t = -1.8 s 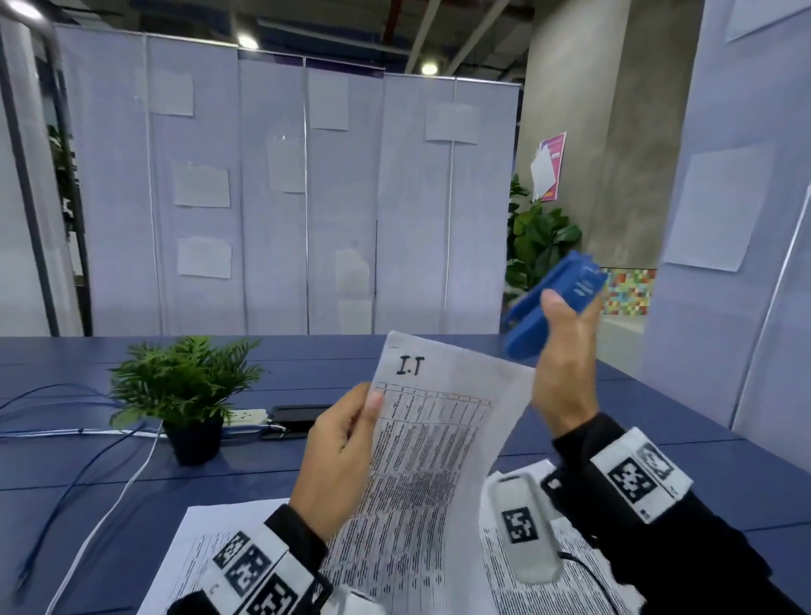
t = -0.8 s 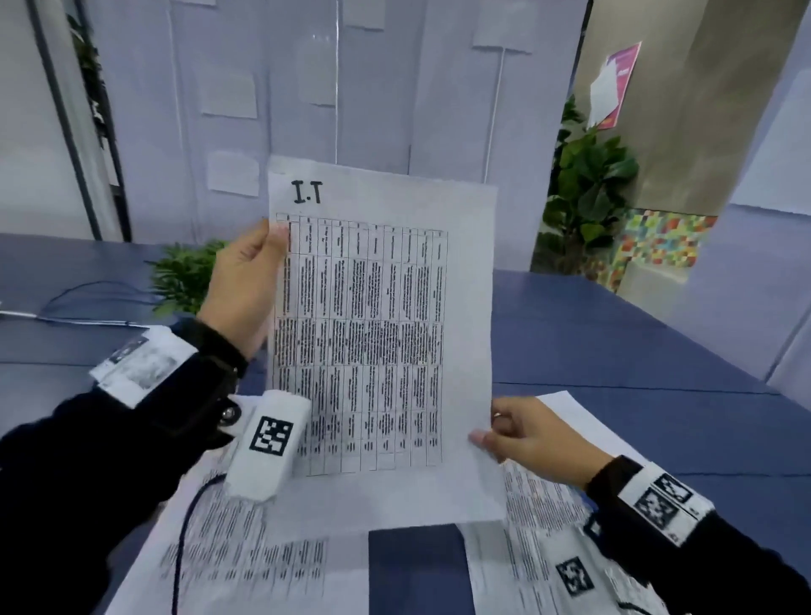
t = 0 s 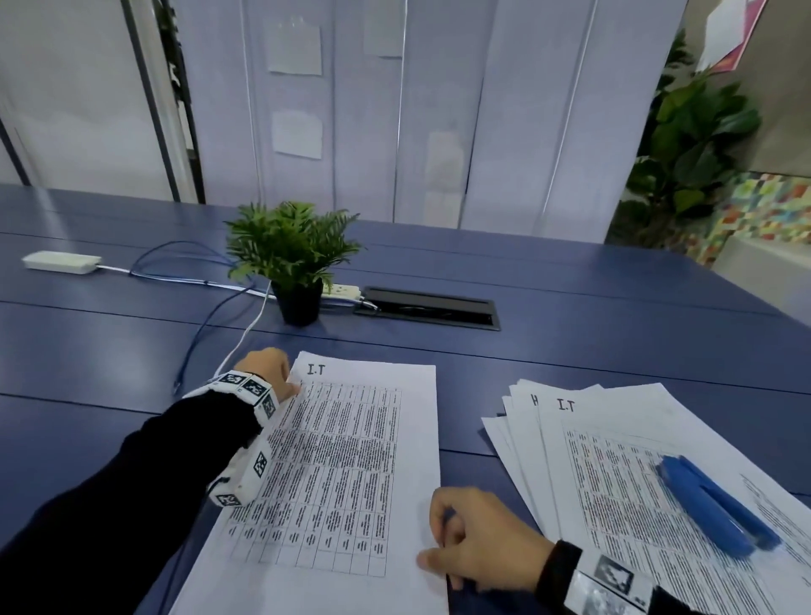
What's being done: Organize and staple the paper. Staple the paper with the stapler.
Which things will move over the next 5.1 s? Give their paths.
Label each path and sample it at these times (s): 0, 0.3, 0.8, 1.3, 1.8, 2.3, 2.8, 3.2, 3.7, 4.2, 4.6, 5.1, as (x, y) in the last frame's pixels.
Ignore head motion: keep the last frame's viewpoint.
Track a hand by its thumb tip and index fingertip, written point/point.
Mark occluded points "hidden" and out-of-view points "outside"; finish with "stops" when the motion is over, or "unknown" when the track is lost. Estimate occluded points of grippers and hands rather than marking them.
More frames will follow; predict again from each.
blue stapler: (716, 505) (716, 505) (708, 499) (700, 484) (694, 477) (615, 492) (592, 482) (584, 487) (586, 489) (581, 484) (580, 482) (578, 490)
printed paper set marked I.T: (332, 479) (386, 492) stops
printed paper set marked I.T: (653, 526) (653, 526) (653, 526) (653, 526) (665, 527) (676, 574) (662, 568) (659, 554) stops
left hand: (297, 387)/(283, 381) (394, 386)/(388, 375) (557, 418)/(547, 391) (562, 406)/(548, 388) (566, 433)/(572, 413) (550, 471)/(552, 452) (546, 512)/(581, 473) (544, 515)/(580, 480) (544, 514)/(576, 474) (545, 516)/(571, 474) (546, 517)/(562, 481) (546, 518)/(572, 474)
right hand: (417, 560)/(440, 539) (485, 530)/(497, 519) (674, 481)/(687, 457) (677, 496)/(668, 452) (678, 488)/(660, 456) (586, 501)/(590, 486) (567, 495)/(575, 489) (574, 507)/(565, 494) (578, 511)/(570, 494) (566, 502)/(561, 484) (566, 498)/(570, 496) (567, 510)/(572, 501)

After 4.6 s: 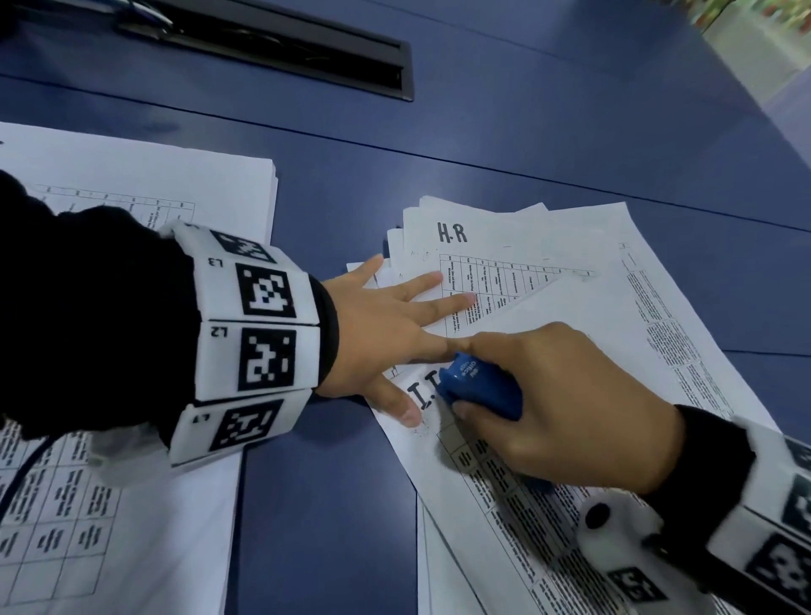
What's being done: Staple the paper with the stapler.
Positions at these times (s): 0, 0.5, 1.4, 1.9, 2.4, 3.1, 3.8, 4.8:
blue stapler: (487, 387) (481, 398) (469, 394) (474, 384) (512, 422) (536, 340) (597, 348) (597, 348)
left hand: (426, 418)/(461, 353) (426, 420)/(477, 346) (424, 422)/(484, 339) (413, 430)/(469, 347) (422, 419)/(480, 334) (426, 423)/(493, 324) (426, 425)/(454, 353) (425, 424)/(441, 353)
right hand: (459, 408)/(466, 393) (458, 423)/(468, 399) (463, 424)/(472, 395) (461, 404)/(477, 398) (451, 387)/(468, 390) (531, 347)/(506, 308) (462, 362)/(448, 364) (469, 364)/(457, 378)

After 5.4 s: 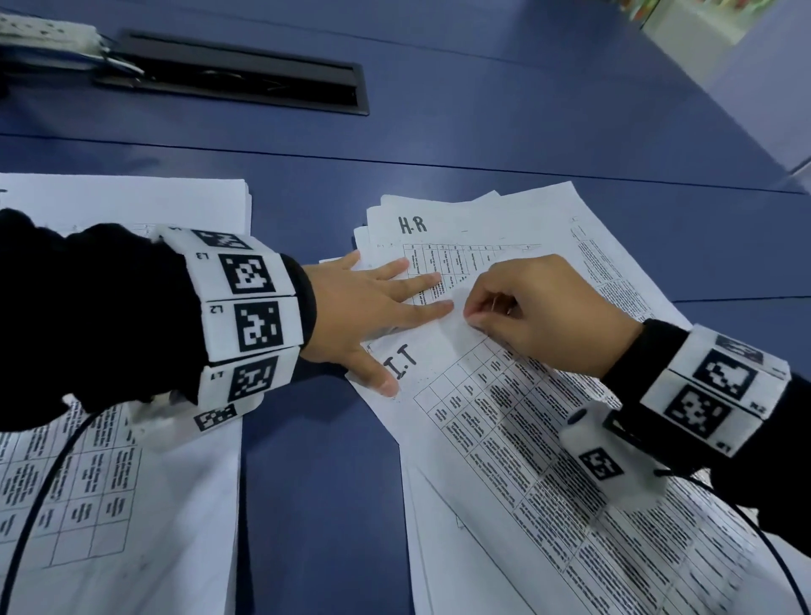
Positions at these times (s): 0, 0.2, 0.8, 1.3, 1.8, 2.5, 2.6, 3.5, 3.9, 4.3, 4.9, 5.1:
blue stapler: (543, 304) (543, 303) (541, 302) (459, 354) (446, 386) (444, 373) (438, 375) (430, 377) (427, 375) (441, 382) (465, 375) (545, 311)
left hand: (401, 392)/(452, 299) (402, 390)/(452, 298) (403, 385)/(444, 326) (398, 391)/(439, 339) (400, 397)/(445, 325) (397, 397)/(441, 329) (396, 398)/(438, 332) (395, 403)/(440, 329) (396, 402)/(438, 332) (394, 403)/(441, 321) (394, 406)/(444, 319) (394, 403)/(446, 316)
right hand: (470, 317)/(468, 320) (472, 321)/(464, 319) (523, 312)/(510, 265) (450, 374)/(423, 336) (460, 400)/(439, 382) (437, 390)/(432, 368) (439, 394)/(420, 372) (438, 392)/(423, 370) (437, 394)/(423, 370) (418, 387)/(431, 366) (450, 395)/(450, 365) (518, 325)/(524, 285)

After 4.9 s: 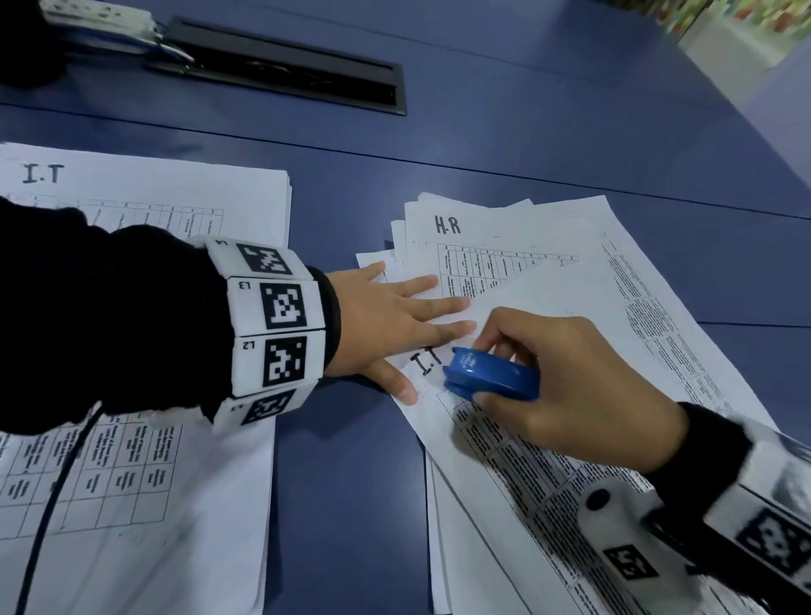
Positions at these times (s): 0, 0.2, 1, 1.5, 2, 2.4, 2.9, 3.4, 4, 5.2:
blue stapler: (495, 378) (576, 321) (602, 324) stops
left hand: (419, 403)/(471, 321) (419, 400)/(475, 319) (418, 402)/(437, 361) (415, 398)/(470, 321) (414, 402)/(461, 339) (414, 402)/(444, 361) (411, 395)/(475, 316) (415, 403)/(469, 320) (418, 350)/(440, 358) (423, 355)/(457, 320)
right hand: (477, 397)/(480, 367) (547, 333)/(556, 294) (442, 374)/(428, 368) (448, 362)/(423, 377) (436, 368)/(421, 388) (443, 368)/(443, 375) (456, 328)/(426, 357) (465, 349)/(444, 358) (460, 385)/(444, 370) (459, 379)/(432, 355)

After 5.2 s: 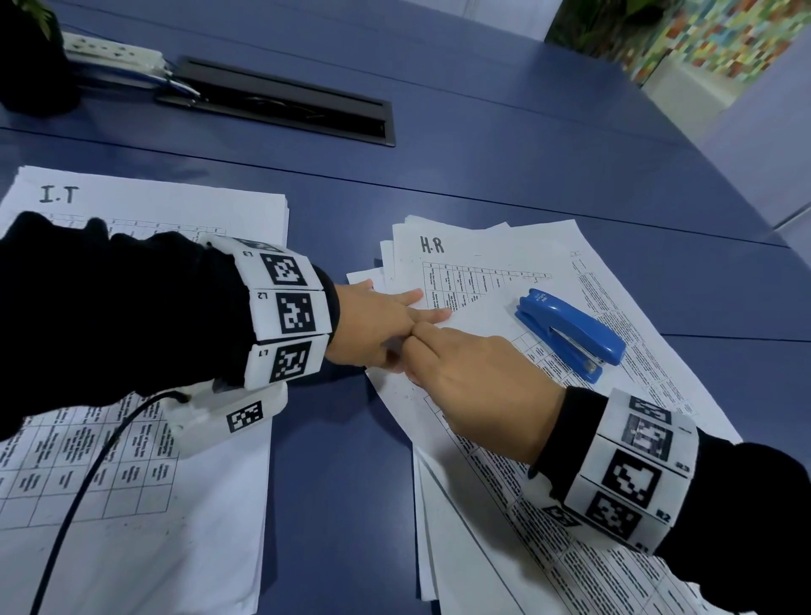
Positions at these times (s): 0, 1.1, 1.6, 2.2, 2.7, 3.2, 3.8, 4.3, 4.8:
left hand: (411, 362)/(443, 331) (409, 364)/(423, 352) (395, 352)/(452, 326) (405, 360)/(451, 332) (405, 361)/(451, 334) (406, 361)/(453, 335) (413, 360)/(453, 333) (461, 384)/(450, 298) unknown
right hand: (444, 384)/(419, 361) (451, 381)/(429, 377) (436, 355)/(428, 373) (492, 310)/(490, 313) (489, 327)/(487, 335) (489, 336)/(481, 330) (531, 338)/(531, 351) (721, 438)/(722, 449) unknown

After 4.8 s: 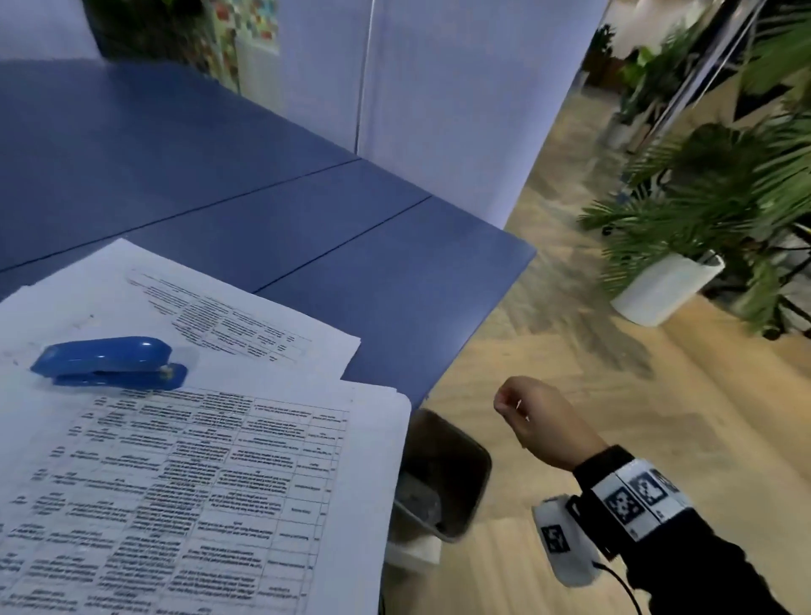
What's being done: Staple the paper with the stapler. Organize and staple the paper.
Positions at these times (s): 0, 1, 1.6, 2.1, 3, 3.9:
blue stapler: (109, 363) (109, 363) (109, 363) (138, 355) (199, 297) hidden
printed paper set marked I.T: (171, 501) (171, 501) (171, 501) (176, 485) (161, 460) hidden

